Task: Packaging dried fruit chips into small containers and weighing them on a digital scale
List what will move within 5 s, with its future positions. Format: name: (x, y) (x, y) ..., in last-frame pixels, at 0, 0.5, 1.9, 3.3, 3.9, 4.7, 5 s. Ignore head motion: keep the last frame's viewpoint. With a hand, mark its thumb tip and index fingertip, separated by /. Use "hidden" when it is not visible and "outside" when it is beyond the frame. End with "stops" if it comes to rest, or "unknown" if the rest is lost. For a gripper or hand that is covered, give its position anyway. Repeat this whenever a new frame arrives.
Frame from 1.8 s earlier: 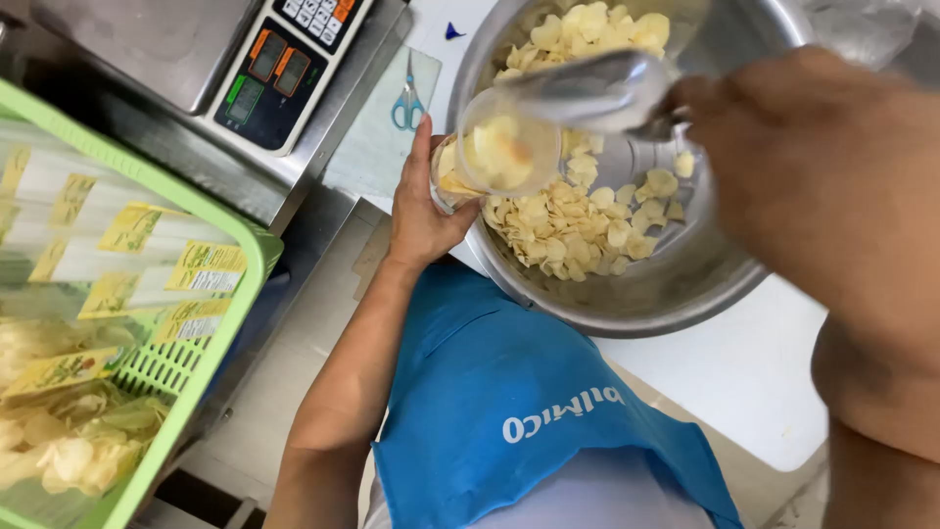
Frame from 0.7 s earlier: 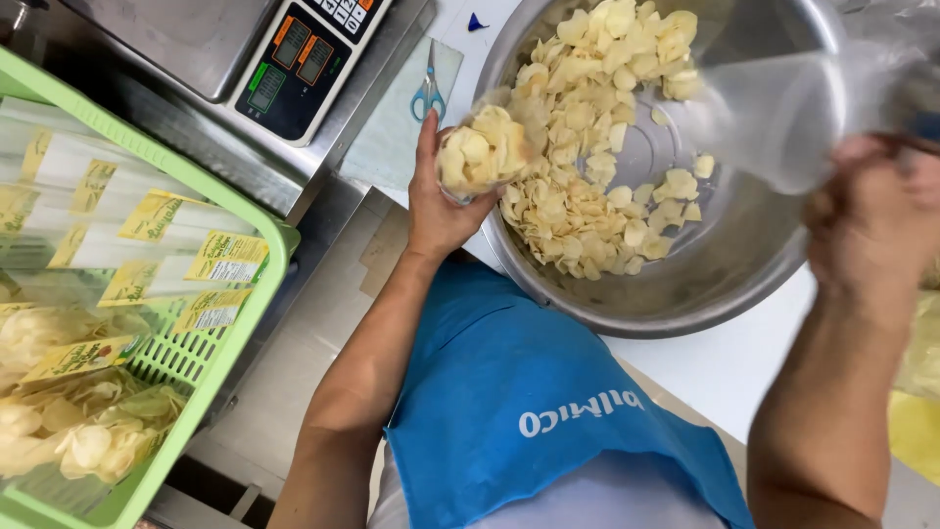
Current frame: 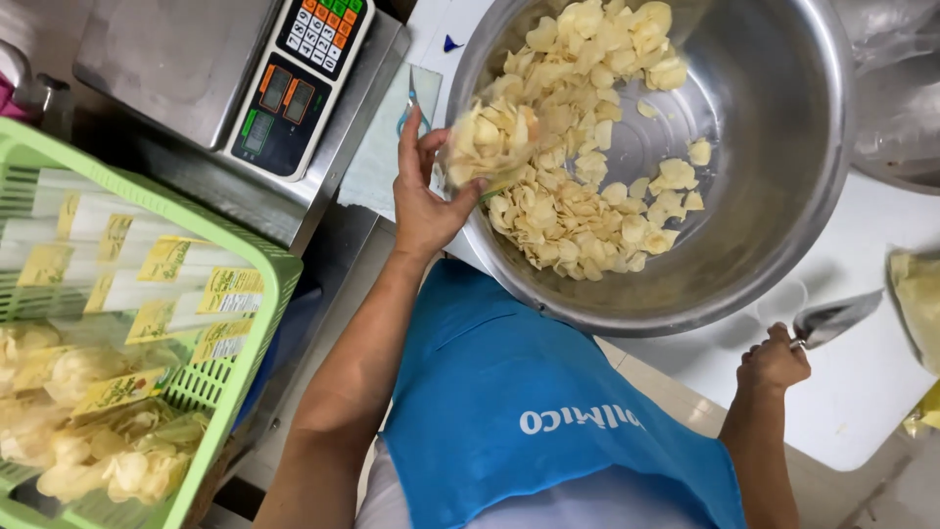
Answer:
metal scoop: (834, 319) (775, 178) (665, 152) (729, 49) (696, 169) (657, 162) (665, 168)
clear chip pouch with yellow label: (492, 144) (547, 143) (407, 157) (461, 115) outside outside (133, 11)
left hand: (481, 181)/(413, 110) (552, 206)/(456, 91) (462, 222)/(328, 107) (510, 195)/(397, 65) outside outside (164, 8)/outside
right hand: (774, 327)/(774, 344) (713, 218)/(700, 225) (690, 183)/(694, 191) (832, 102)/(844, 62) (722, 229)/(732, 218) (685, 219)/(689, 211) (694, 218)/(701, 216)

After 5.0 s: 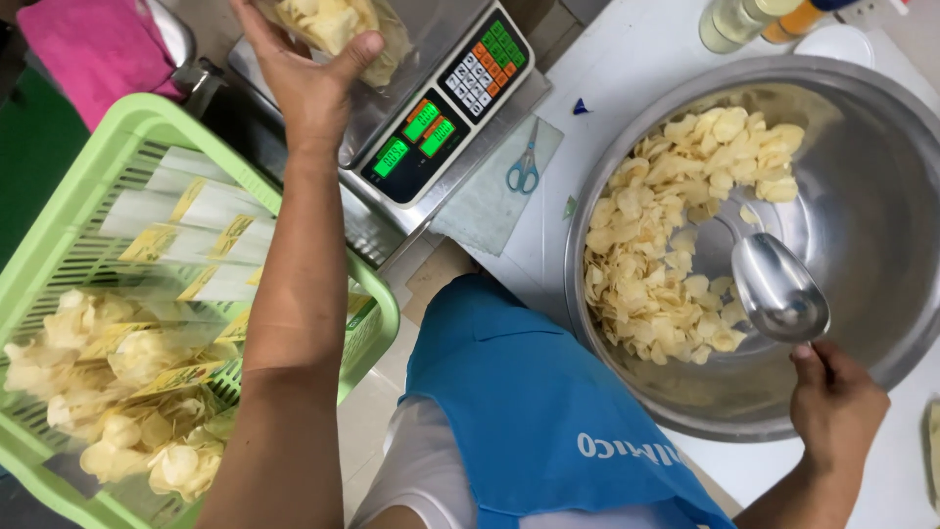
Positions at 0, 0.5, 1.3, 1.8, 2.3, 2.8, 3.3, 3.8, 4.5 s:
metal scoop: (781, 291) (745, 284) (713, 282) (860, 208) (935, 156) (785, 283) (776, 283) (772, 292) (661, 268)
clear chip pouch with yellow label: (341, 29) (365, 27) (371, 33) (599, 111) (536, 59) (347, 6) (360, 22) (359, 29) (361, 21)
left hand: (377, 39)/outside (375, 21)/(359, 31) (384, 21)/(379, 16) (601, 155)/(576, 40) (562, 125)/(487, 9) (400, 17)/outside (368, 17)/outside (386, 13)/outside outside
right hand: (804, 350)/(807, 347) (772, 318)/(768, 319) (744, 316)/(738, 309) (937, 264)/outside outside (799, 341)/(789, 345) (790, 338)/(780, 340) (784, 344)/(776, 347) (688, 295)/(683, 290)

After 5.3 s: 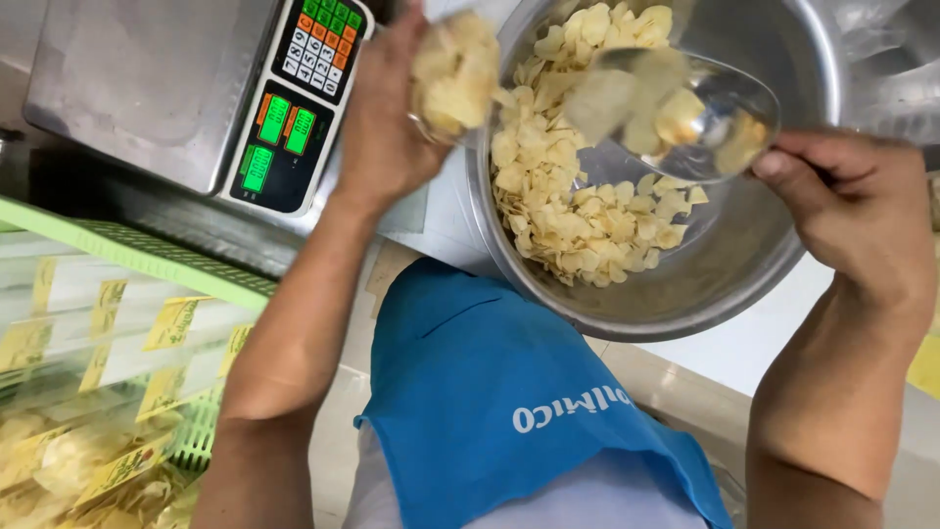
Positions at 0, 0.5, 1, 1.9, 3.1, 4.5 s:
metal scoop: (683, 118) (666, 100) (693, 182) (680, 197) (656, 129) (840, 273)
clear chip pouch with yellow label: (455, 76) (479, 89) (119, 10) (129, 33) (107, 471) hidden
clear chip pouch with yellow label: hidden hidden hidden hidden (229, 301) (426, 188)
left hand: (469, 112)/(412, 11) (488, 145)/(412, 24) outside (148, 3)/outside (139, 443)/outside (439, 220)/(457, 225)
right hand: (751, 162)/(755, 144) (736, 151)/(728, 131) (726, 230)/(723, 223) (705, 243)/(703, 242) (684, 165)/(685, 181) (789, 287)/(794, 311)

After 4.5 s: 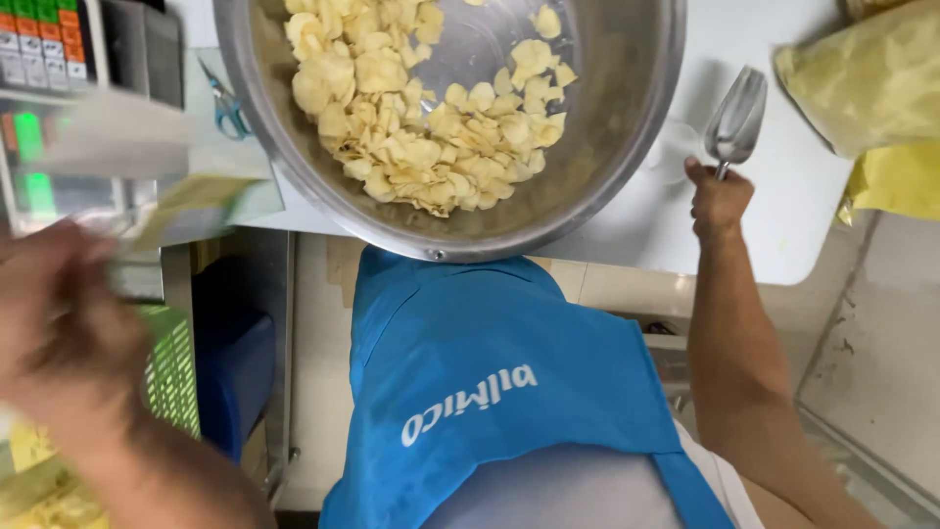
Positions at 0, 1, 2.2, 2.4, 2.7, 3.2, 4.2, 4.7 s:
metal scoop: (736, 121) (416, 51) (507, 147) (489, 192) (490, 170) (445, 62) (432, 164) (411, 129)
clear plastic funnel cup: (673, 153) (422, 185) (221, 179) (251, 161) (265, 135) (378, 119) (157, 173) (167, 162)
clear chip pouch with yellow label: (154, 176) (383, 216) (318, 214) (329, 206) (320, 179) (383, 144) (270, 192) (275, 187)
left hand: (114, 210)/(129, 209) (386, 245)/(392, 257) (302, 211)/(162, 148) (323, 200)/(191, 132) (332, 178)/(184, 104) (410, 165)/(292, 77) (251, 191)/(38, 169) (258, 186)/(44, 148)
right hand: (691, 154)/(701, 178) (477, 134)/(496, 147) (538, 130)/(526, 137) (515, 177)/(513, 182) (546, 152)/(533, 148) (535, 1)/outside (486, 136)/(467, 144) (459, 106)/(452, 116)

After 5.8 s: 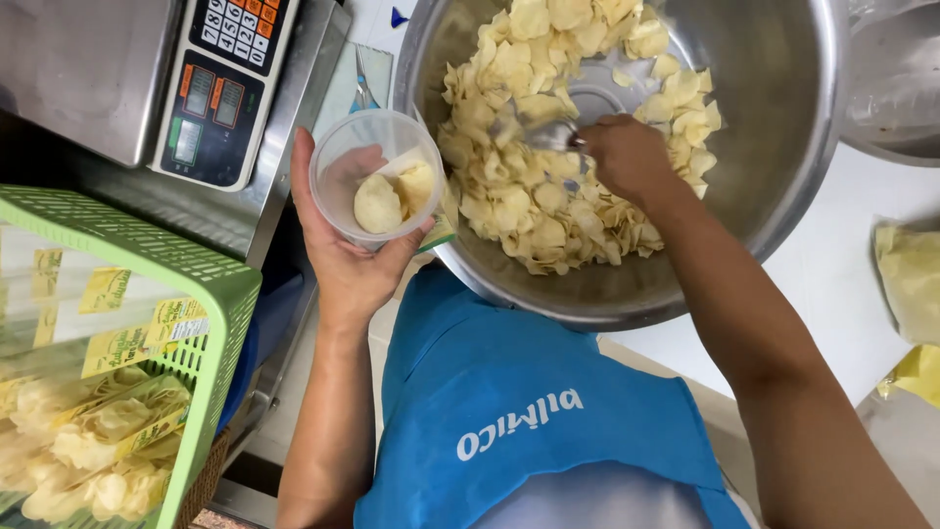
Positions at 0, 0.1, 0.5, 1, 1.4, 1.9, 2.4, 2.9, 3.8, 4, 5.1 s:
metal scoop: (532, 134) (572, 111) (603, 57) (658, 52) (528, 166) (630, 144) (638, 137) (706, 87) (519, 185) (551, 169) (609, 126)
clear plastic funnel cup: (376, 176) (371, 176) (387, 168) (390, 168) (393, 180) (447, 160) (548, 156) (478, 178) (386, 197) (398, 190) (522, 156)
clear chip pouch with yellow label: (419, 209) (417, 206) (430, 198) (433, 196) (429, 209) (422, 181) (510, 172) (451, 194) (379, 217) (389, 211) (491, 172)
left hand: (432, 219)/(298, 134) (428, 220)/(295, 135) (439, 211)/(312, 124) (444, 214)/(318, 124) (445, 223)/(317, 136) (465, 208)/(367, 108) (538, 204)/(484, 103) (489, 210)/(390, 131) (426, 231)/(303, 170) (432, 226)/(312, 164) (527, 183)/(446, 95)
right hand: (602, 137)/(577, 140) (642, 127)/(613, 123) (657, 88)/(635, 89) (697, 96)/(688, 88) (557, 174)/(552, 172) (736, 171)/(713, 149) (777, 148)/(763, 137) (782, 149)/(777, 130) (559, 200)/(556, 209) (604, 193)/(593, 183) (757, 178)/(748, 127)

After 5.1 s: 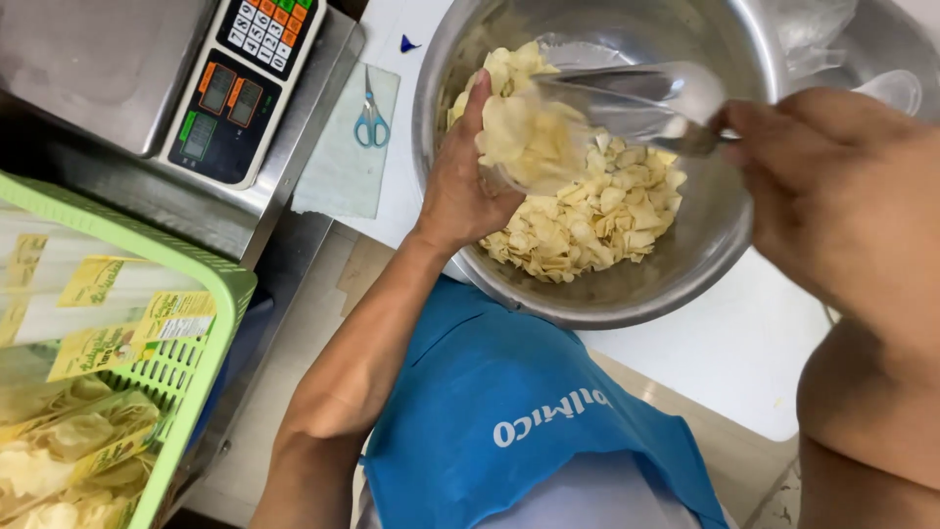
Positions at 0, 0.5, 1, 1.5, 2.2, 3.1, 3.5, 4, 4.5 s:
metal scoop: (624, 106) (634, 65) (598, 62) (575, 67) (492, 61) (487, 60) (516, 57) (496, 57) (688, 26)
clear plastic funnel cup: (536, 144) (571, 171) (552, 159) (546, 165) (462, 156) (454, 155) (471, 155) (452, 165) (598, 66)
clear chip pouch with yellow label: (507, 159) (539, 181) (525, 173) (520, 178) (426, 179) (424, 173) (417, 171) (413, 179) (418, 166)
left hand: (535, 175)/(475, 82) (550, 196)/(551, 114) (524, 203)/(523, 109) (535, 204)/(502, 103) (452, 208)/(374, 119) (452, 221)/(394, 101) (456, 206)/(378, 129) (454, 210)/(377, 114) (448, 197)/(365, 114)
right hand: (749, 142)/(740, 102) (619, 150)/(632, 158) (586, 147)/(604, 154) (589, 151)/(623, 172) (513, 147)/(533, 165) (505, 140)/(510, 161) (524, 138)/(527, 154) (504, 138)/(506, 156) (639, 70)/(647, 84)

